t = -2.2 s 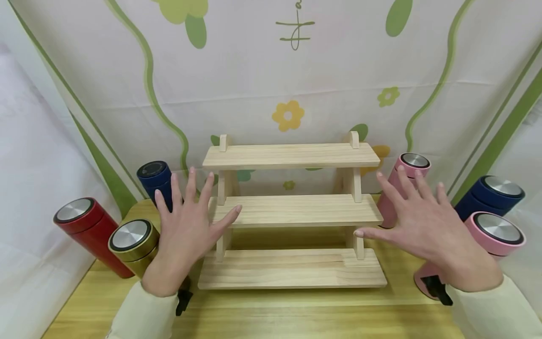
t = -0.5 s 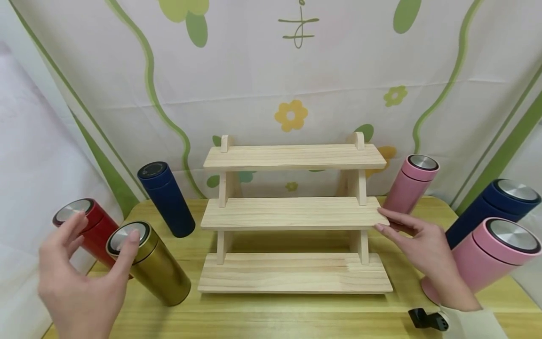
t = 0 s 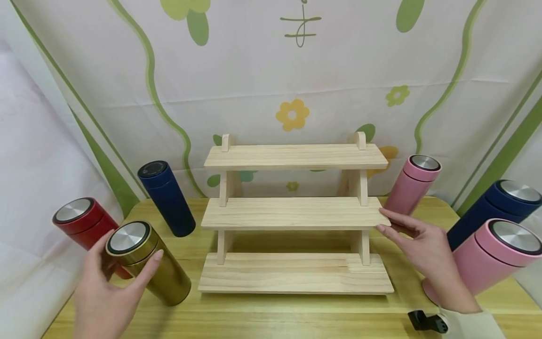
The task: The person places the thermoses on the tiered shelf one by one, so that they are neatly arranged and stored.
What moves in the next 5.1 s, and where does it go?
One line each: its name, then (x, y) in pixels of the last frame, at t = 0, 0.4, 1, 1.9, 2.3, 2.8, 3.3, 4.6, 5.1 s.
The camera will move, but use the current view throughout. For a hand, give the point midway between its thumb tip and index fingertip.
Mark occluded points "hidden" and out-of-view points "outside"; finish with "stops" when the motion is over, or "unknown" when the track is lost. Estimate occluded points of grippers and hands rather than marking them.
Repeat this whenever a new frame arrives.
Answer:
gold thermos: (151, 264) (151, 264) (151, 264) (149, 265) (150, 266) (147, 269) (147, 271) (162, 224) (194, 191)
left hand: (136, 244) (146, 259) (146, 263) (143, 265) (143, 265) (142, 266) (143, 263) (174, 215) (196, 186)

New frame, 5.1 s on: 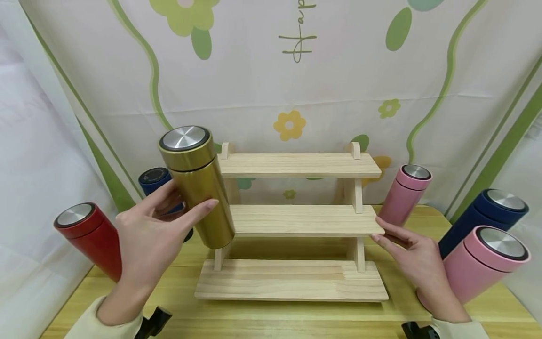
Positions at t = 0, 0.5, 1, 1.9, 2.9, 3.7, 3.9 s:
gold thermos: (200, 186) (221, 171) (246, 153) (281, 135) (304, 123) (327, 116) (334, 115)
left hand: (197, 190) (222, 171) (247, 150) (283, 128) (307, 117) (335, 110) (340, 109)

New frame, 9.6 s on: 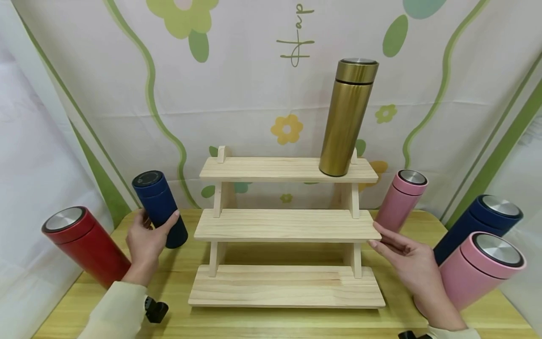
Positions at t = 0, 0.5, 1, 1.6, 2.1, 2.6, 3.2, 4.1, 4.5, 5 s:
navy blue thermos with a dark lid: (160, 209) (160, 209) (160, 209) (160, 209) (160, 209) (160, 206) (158, 193) (160, 170) (175, 162) (202, 138)
left hand: (160, 209) (163, 209) (163, 210) (164, 210) (162, 209) (166, 207) (163, 195) (166, 174) (182, 165) (212, 144)

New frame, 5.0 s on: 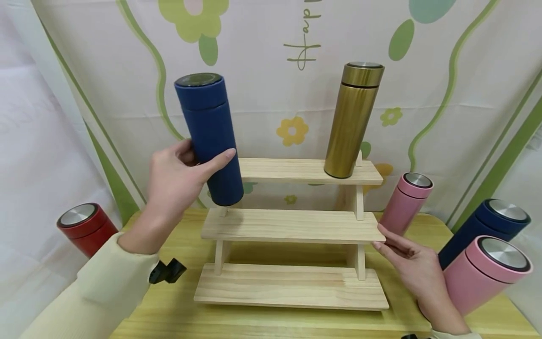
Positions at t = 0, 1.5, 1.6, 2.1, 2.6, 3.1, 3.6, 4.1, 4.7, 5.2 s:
navy blue thermos with a dark lid: (212, 138) (233, 122) (234, 123) (242, 119) stops
left hand: (220, 144) (238, 122) (240, 120) (248, 117) (250, 116) (248, 119) (239, 126) (224, 147) (194, 177) (147, 203)

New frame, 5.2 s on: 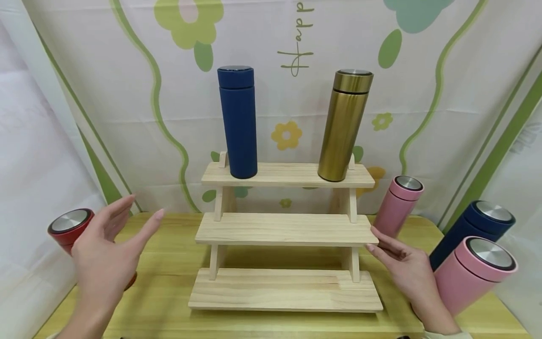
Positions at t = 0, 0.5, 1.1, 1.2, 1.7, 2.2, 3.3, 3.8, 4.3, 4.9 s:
red thermos: (90, 249) (90, 249) (90, 249) (90, 249) (90, 249) (96, 249) (95, 249) (96, 248) (100, 240) (133, 221)
left hand: (143, 205) (78, 225) (61, 239) (64, 239) (79, 242) (101, 250) (100, 255) (99, 255) (101, 248) (135, 231)

